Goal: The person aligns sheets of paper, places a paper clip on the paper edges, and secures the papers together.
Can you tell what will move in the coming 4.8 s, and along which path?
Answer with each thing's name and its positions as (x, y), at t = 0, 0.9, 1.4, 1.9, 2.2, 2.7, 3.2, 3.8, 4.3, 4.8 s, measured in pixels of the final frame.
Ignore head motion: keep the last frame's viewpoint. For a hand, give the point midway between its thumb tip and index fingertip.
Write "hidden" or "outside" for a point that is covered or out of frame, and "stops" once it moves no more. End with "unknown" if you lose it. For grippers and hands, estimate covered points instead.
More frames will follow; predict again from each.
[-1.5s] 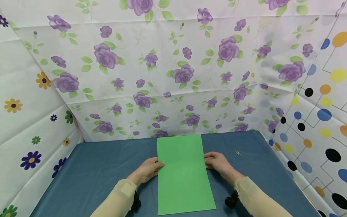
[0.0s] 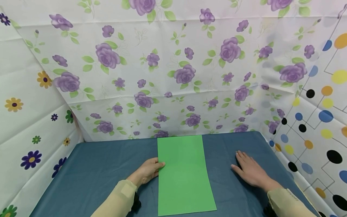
small yellow paper clip: hidden (234, 152) (225, 152) (216, 153) stops
right hand: (230, 158) (226, 159) (216, 159) (214, 157) (218, 154) (216, 152) stops

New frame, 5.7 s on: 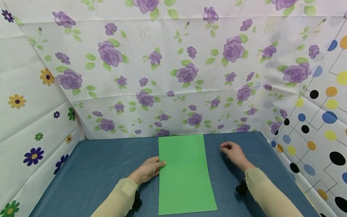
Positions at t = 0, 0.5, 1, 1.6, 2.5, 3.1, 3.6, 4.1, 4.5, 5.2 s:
small yellow paper clip: (221, 149) (220, 147) (217, 140) (202, 127) (173, 128) (165, 132) (163, 133) stops
right hand: (217, 146) (218, 143) (215, 136) (199, 124) (171, 126) (163, 128) (160, 131) stops

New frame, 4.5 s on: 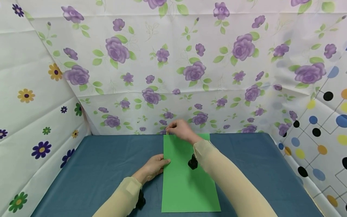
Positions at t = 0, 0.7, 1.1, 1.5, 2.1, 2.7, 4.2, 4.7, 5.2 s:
right hand: (165, 130) (165, 130) (166, 130) (166, 131) (166, 131) (165, 132) (171, 132) stops

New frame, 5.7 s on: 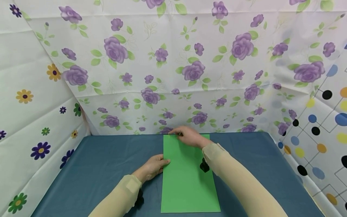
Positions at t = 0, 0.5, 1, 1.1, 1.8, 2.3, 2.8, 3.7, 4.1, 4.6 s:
right hand: (171, 134) (171, 135) (176, 132) (180, 131) (204, 136) (202, 156) (204, 164) (205, 162) (206, 160) (204, 156)

